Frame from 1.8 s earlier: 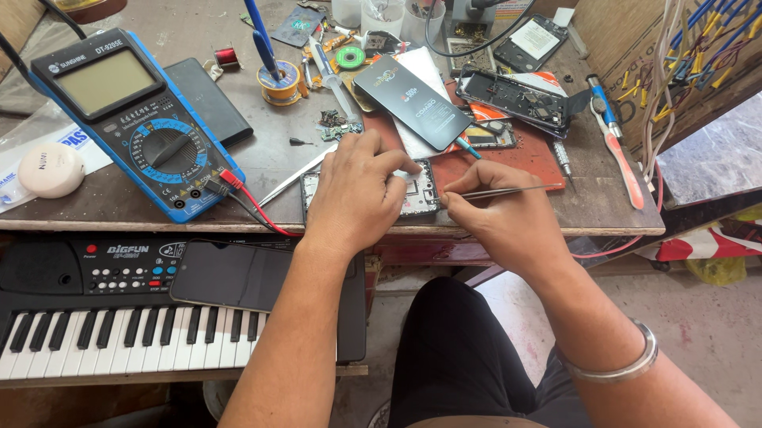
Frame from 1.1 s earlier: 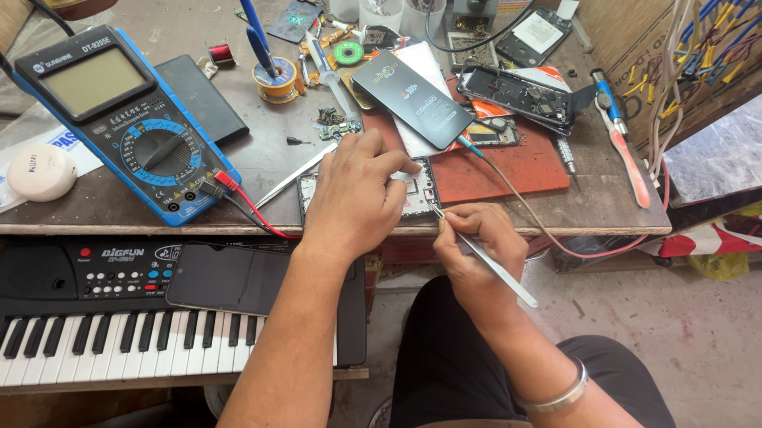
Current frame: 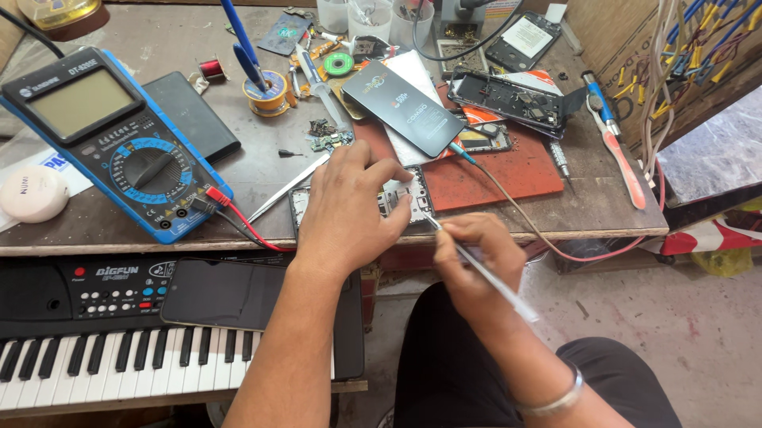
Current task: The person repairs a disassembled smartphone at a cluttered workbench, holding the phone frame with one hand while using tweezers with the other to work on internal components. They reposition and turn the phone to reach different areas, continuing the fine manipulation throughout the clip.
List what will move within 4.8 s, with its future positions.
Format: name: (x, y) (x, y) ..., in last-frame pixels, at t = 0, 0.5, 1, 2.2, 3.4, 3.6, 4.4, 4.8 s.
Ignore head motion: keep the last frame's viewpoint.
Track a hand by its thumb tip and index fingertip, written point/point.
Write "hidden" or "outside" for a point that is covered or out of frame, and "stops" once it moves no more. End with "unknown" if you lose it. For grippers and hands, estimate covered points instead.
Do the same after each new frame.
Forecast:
long metal tweezers: (480, 266) (505, 232) (500, 222) (501, 219) (461, 278) (467, 273) (494, 246) (508, 182)
left hand: (406, 200)/(401, 180) (408, 203)/(401, 182) (408, 202)/(401, 180) (408, 201)/(401, 180) (407, 200)/(402, 182) (406, 198)/(401, 180) (403, 215)/(406, 166) (392, 205)/(394, 135)
right hand: (440, 230)/(451, 229) (449, 220)/(456, 219) (448, 212)/(455, 214) (442, 210)/(451, 208) (427, 233)/(440, 241) (428, 233)/(442, 236) (446, 234)/(449, 214) (457, 199)/(459, 167)

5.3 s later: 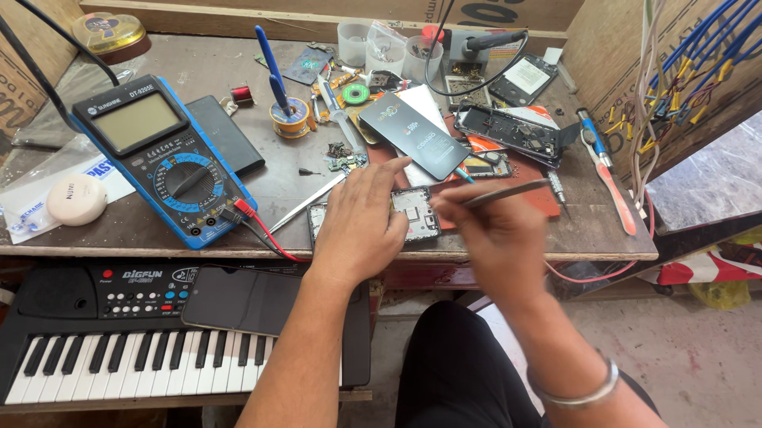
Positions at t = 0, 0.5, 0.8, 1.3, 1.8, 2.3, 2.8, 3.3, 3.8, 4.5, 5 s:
disassembled smartphone frame: (373, 221) (375, 222) (373, 220) (372, 217) (382, 212) (431, 230) (429, 235) (426, 234) (411, 225) (392, 188) (380, 220)
long metal tweezers: (491, 197) (504, 198) (461, 212) (517, 210) (534, 198) (531, 198) (531, 191) (530, 194) (520, 197) (523, 194) (519, 201)
left hand: (395, 213)/(402, 158) (397, 215)/(405, 163) (394, 209)/(401, 161) (416, 229)/(413, 169) (415, 253)/(410, 202) (383, 168)/(444, 154) (384, 168)/(467, 178) (386, 167)/(441, 166) (367, 155)/(443, 160) (413, 211)/(388, 151) (414, 257)/(410, 189)
right hand: (443, 208)/(447, 198) (452, 209)/(455, 196) (428, 217)/(428, 207) (475, 209)/(474, 200) (505, 198)/(498, 195) (499, 201)/(488, 198) (492, 199)/(485, 197) (491, 201)/(483, 197) (488, 200)/(482, 197) (489, 198)/(482, 195) (484, 205)/(475, 198)

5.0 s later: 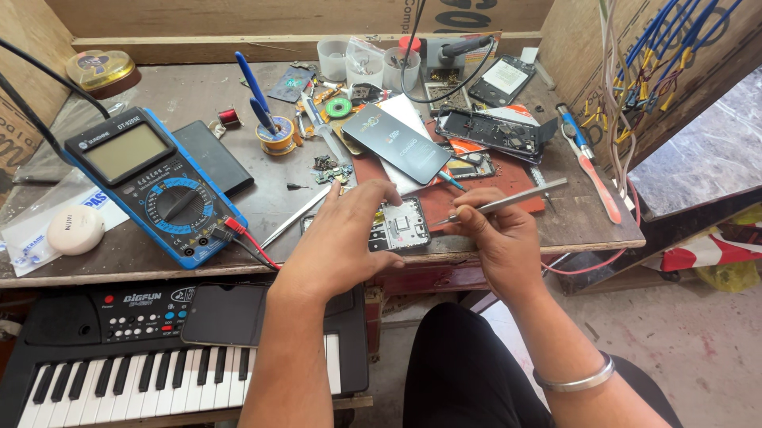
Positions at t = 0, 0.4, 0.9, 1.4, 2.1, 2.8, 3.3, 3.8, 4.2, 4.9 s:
disassembled smartphone frame: (366, 232) (364, 228) (363, 229) (364, 227) (365, 228) (382, 229) (384, 238) stops
long metal tweezers: (499, 203) (492, 217) (491, 232) (490, 233) (488, 227) (490, 226) (484, 221) stops
left hand: (401, 265)/(392, 200) (417, 254)/(398, 208) (415, 254)/(394, 199) (416, 260)/(395, 180) (356, 270)/(326, 188) (420, 255)/(373, 199) (426, 254)/(377, 209) (420, 260)/(376, 214) stops
right hand: (465, 210)/(458, 204) (462, 214)/(454, 201) (449, 226)/(442, 224) (445, 221)/(440, 220) (447, 217)/(440, 217) (449, 213)/(441, 208) (441, 214)/(435, 208) (444, 211)/(437, 206) stops

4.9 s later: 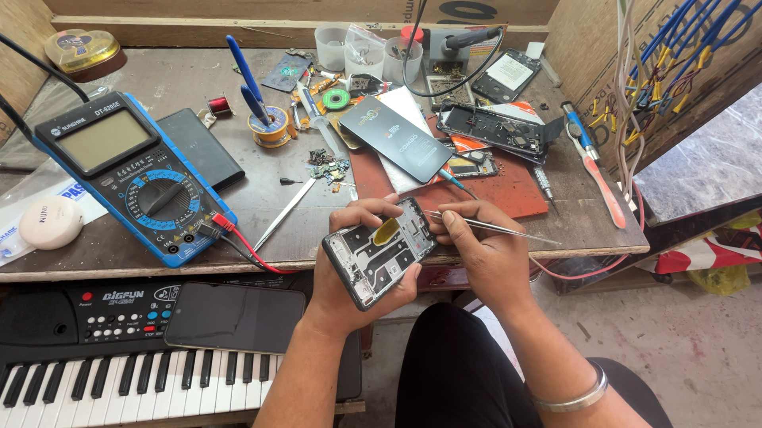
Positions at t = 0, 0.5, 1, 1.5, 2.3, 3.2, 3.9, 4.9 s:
disassembled smartphone frame: (381, 251) (381, 248) (379, 246) (378, 246) (351, 213) stops
long metal tweezers: (493, 227) (489, 226) (495, 221) (493, 222) (493, 236) (487, 236) (487, 245) (487, 244)
left hand: (421, 268)/(376, 220) (417, 266)/(376, 217) (416, 265)/(375, 217) (416, 265)/(373, 217) (359, 215)/(338, 149) stops
right hand: (450, 215)/(442, 211) (444, 217)/(437, 211) (448, 211)/(440, 212) (447, 213)/(439, 212) (437, 234)/(438, 224) (428, 240)/(437, 238) stops

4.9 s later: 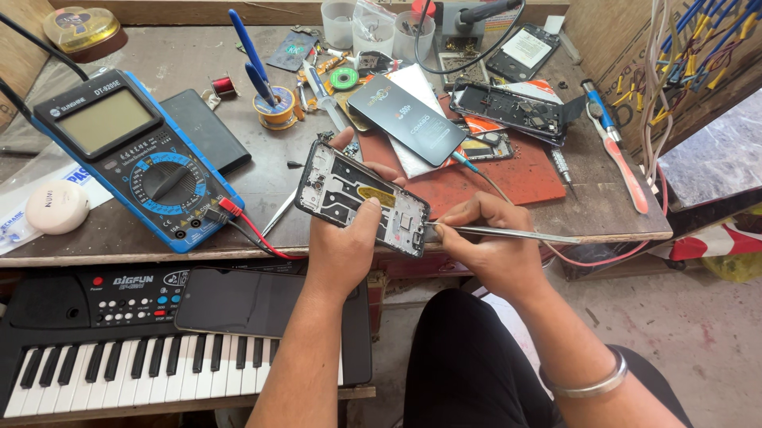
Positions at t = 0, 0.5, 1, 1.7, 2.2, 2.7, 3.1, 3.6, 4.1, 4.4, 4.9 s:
disassembled smartphone frame: (362, 200) (362, 201) (362, 200) (355, 207) (360, 212) (359, 210) (363, 213) (364, 217) stops
long metal tweezers: (502, 232) (505, 233) (501, 229) (500, 239) (498, 241) (491, 271) (494, 263) (500, 249) (501, 249) (500, 259) (499, 264)
left hand: (372, 202)/(348, 133) (372, 205)/(347, 134) (372, 204)/(348, 134) (372, 205)/(332, 146) (392, 207)/(345, 152) (391, 202)/(345, 153) (424, 220)/(352, 156) (426, 252)/(347, 163) (423, 232)/(358, 180) (422, 231)/(360, 181) (405, 224)/(360, 182)
right hand: (439, 227)/(453, 228) (441, 228)/(452, 227) (439, 226)/(448, 223) (437, 240)/(448, 237) (434, 242)/(444, 241) (433, 254)/(448, 253) (436, 248)/(447, 226) (434, 240)/(448, 234) (437, 240)/(452, 241) (439, 246)/(456, 247) (441, 246)/(453, 238)

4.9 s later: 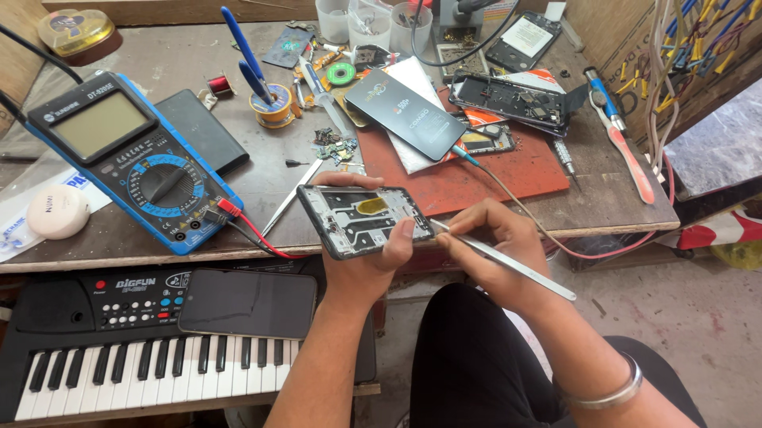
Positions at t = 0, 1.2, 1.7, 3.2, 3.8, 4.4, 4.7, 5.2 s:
disassembled smartphone frame: (366, 219) (351, 198) (353, 200) (357, 196) (354, 199) (355, 206) (368, 204) (385, 209)
long metal tweezers: (502, 259) (479, 216) (474, 217) (475, 216) (476, 215) (473, 219) (492, 220) (499, 282)
left hand: (406, 221)/(359, 180) (354, 187)/(336, 131) (356, 188)/(353, 135) (360, 186)/(355, 132) (299, 162)/(358, 134) (297, 172)/(360, 142) (358, 173)/(358, 157) (371, 177)/(304, 129)
right hand: (443, 242)/(455, 234) (438, 197)/(441, 184) (432, 202)/(439, 186) (432, 199)/(438, 185) (433, 198)/(439, 183) (434, 200)/(437, 188) (451, 194)/(438, 191) (430, 250)/(462, 240)

